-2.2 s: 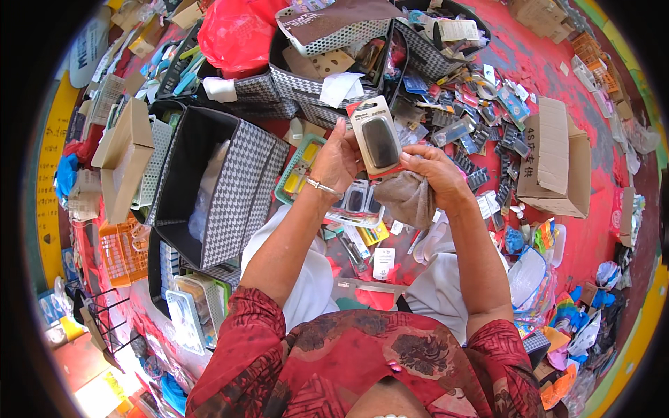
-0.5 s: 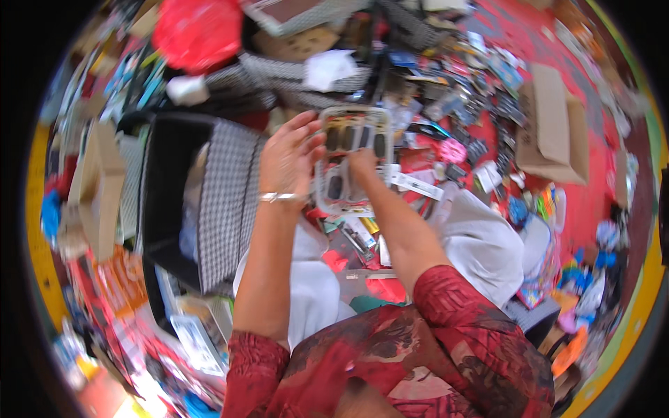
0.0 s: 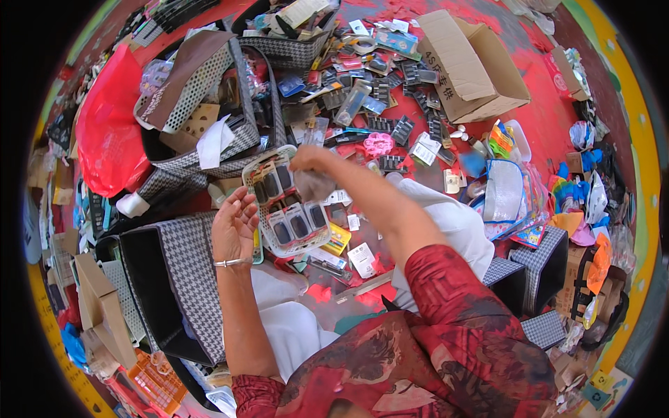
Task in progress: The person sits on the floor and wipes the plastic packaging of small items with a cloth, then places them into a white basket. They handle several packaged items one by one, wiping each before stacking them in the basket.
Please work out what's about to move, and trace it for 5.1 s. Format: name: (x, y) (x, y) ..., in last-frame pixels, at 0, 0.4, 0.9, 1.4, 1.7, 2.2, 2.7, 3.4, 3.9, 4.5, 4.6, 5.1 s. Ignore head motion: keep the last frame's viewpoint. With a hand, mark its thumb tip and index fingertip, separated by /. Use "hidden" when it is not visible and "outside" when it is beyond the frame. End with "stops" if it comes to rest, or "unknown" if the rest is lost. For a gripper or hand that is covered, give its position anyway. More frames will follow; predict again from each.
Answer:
grey wiping cloth: (313, 184) (394, 158) (396, 158) (402, 156) (373, 189) (358, 205) (448, 153) (382, 158) (440, 162) (395, 158) (380, 158) (448, 183)
pink case in blister pack: (402, 130) (402, 130) (402, 130) (398, 130) (339, 163) (308, 180) (301, 190) (298, 195) (301, 199) stops
dark case in cream blister pack: (435, 127) (435, 127) (435, 127) (435, 127) (435, 127) (435, 127) (435, 127) (369, 129) (365, 133) stops
dark case in yellowish blister pack: hidden hidden (448, 129) (448, 129) (448, 129) (448, 129) (448, 129) (448, 129) (443, 130) (405, 117) (389, 118) (377, 118)
left hand: (236, 200)/(243, 189) (264, 200)/(269, 192) (282, 199)/(285, 197) (293, 198)/(296, 197) (291, 180)/(305, 182) (291, 181)/(304, 174) (288, 189)/(298, 187) (286, 193)/(295, 190) (291, 196)/(296, 195) stops
right hand: (290, 172)/(300, 168) (371, 130)/(382, 134) (390, 132)/(398, 137) (403, 133)/(394, 136) (353, 171)/(328, 177) (329, 183)/(318, 200) (424, 130)/(431, 133) (375, 134)/(370, 142) (437, 145)/(445, 146) (389, 137)/(398, 143) (373, 137)/(383, 142) (447, 162)/(449, 160)

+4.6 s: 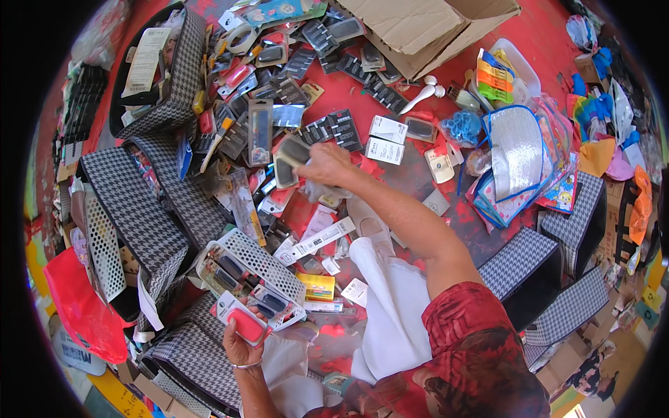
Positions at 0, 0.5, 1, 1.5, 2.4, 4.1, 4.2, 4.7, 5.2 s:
grey wiping cloth: (324, 190) (437, 165) (438, 159) (357, 162) (383, 128) (365, 209) (369, 202) (340, 160) (359, 178)
dark case in yellowish blister pack: (294, 153) (280, 158) stops
dark case in clear blister pack: (420, 129) (415, 127) (423, 120) (337, 127) (310, 148) stops
black case in white blister pack: (390, 97) (390, 97) (390, 97) (390, 97) (391, 91) (320, 138) stops
black case in white blister pack: (346, 181) (346, 181) (346, 181) (346, 181) (346, 181) (348, 175) (344, 170) (311, 144) (312, 143)
right hand: (300, 169)/(320, 162) (426, 136)/(428, 130) (426, 127)/(430, 114) (333, 140)/(350, 136) (391, 99)/(392, 98) (350, 184)/(350, 165) (349, 178)/(354, 165) (324, 130)/(336, 132) (331, 194)/(329, 188)

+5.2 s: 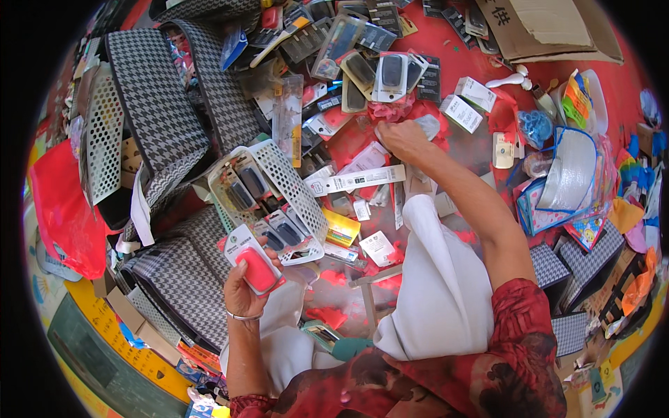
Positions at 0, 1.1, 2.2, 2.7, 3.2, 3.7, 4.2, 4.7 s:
grey wiping cloth: (423, 130) (413, 153) (498, 166) (435, 156) (422, 110) (415, 128) (418, 144) (420, 107)
small clear pack with yellow item: (384, 134) (406, 113) (507, 128) stops
long white flat package: (360, 180) (360, 180) (360, 180) (356, 180) (346, 143) (353, 143) (355, 137) (348, 146)
right hand: (388, 135)/(388, 128) (422, 122)/(417, 115) (509, 150)/(515, 148) (404, 177)/(412, 170) (385, 123)/(389, 125) (376, 141)/(378, 138) (393, 125)/(395, 127) (379, 127)/(384, 128)

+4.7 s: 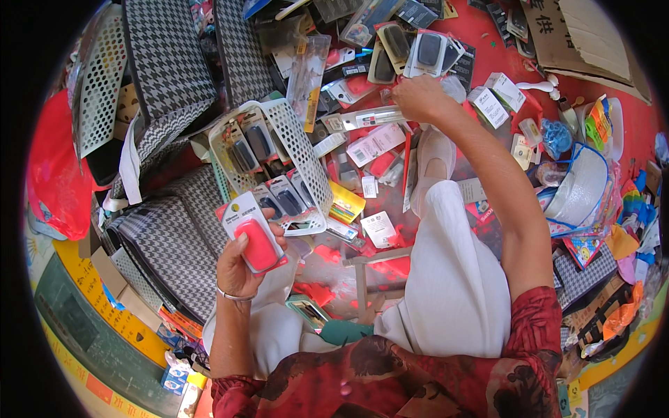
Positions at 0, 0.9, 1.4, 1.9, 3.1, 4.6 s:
grey wiping cloth: (450, 92) (448, 128) (464, 139) (451, 123) (434, 139) (406, 131)
pink case in blister pack: (253, 234) (253, 235) (253, 235) (254, 236) (245, 237) (238, 235)
thin red stick pack: (407, 165) (398, 171) (403, 112) hidden (366, 101) hidden
small pink item on white card: (382, 165) (382, 165) (382, 165) (382, 165) (381, 165) (349, 99)
left hand: (243, 236)/(269, 213) (243, 237)/(267, 213) (243, 239)/(268, 213) (245, 239)/(270, 215) (234, 238)/(264, 211) (211, 223)/(252, 207)
right hand: (403, 104)/(408, 106) (417, 143)/(418, 143) (447, 118)/(456, 121) (420, 139)/(418, 139) (403, 154)/(403, 153) (365, 110)/(375, 99)

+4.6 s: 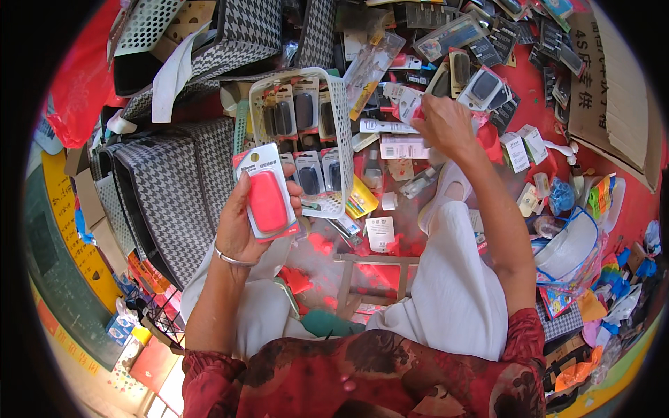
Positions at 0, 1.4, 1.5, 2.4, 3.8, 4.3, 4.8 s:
grey wiping cloth: (444, 149) (287, 193) (216, 219) (297, 209) (209, 196) (303, 195) (213, 220)
pink case in blister pack: (266, 193) (240, 207) (247, 200) (191, 205) (241, 208) (209, 168) (210, 160)
left hand: (242, 171)/(288, 169) (186, 184)/(249, 159) (194, 175)/(251, 149) (144, 185)/(187, 163) (214, 200)/(247, 173) (178, 168)/(200, 137) (187, 160)/(208, 137)
right hand: (415, 117)/(426, 111) (209, 89)/(233, 63) (163, 170)/(178, 140) (259, 113)/(264, 47) (187, 178)/(173, 127) (266, 119)/(273, 105) (224, 242)/(208, 242)

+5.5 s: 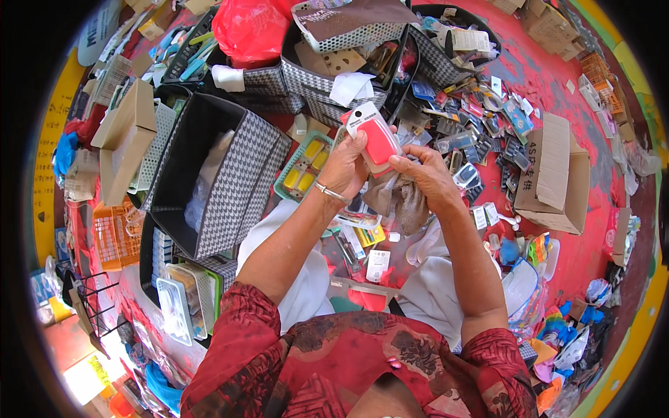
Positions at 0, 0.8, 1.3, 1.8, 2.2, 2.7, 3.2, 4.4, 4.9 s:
grey wiping cloth: (399, 199) (395, 176) (419, 161) (379, 170) (388, 190) (387, 203) (417, 184) (425, 184) (441, 180)
pink case in blister pack: (373, 137) (369, 153) (379, 179) (359, 156) (342, 147) (359, 145) (388, 163) (291, 386) (267, 379)
left hand: (361, 128)/(378, 122) (361, 131)/(389, 137) (387, 163)/(397, 167) (345, 138)/(368, 142) (319, 127)/(343, 130) (359, 147)/(364, 141) (393, 177)/(389, 170) (294, 390)/(293, 389) (266, 383)/(267, 383)
right hand: (394, 158)/(391, 160) (393, 165)/(395, 151) (434, 123)/(441, 113) (349, 186)/(351, 177) (372, 183)/(384, 170) (387, 157)/(378, 163) (411, 132)/(417, 130) (415, 155)/(411, 161) (438, 155)/(429, 162)

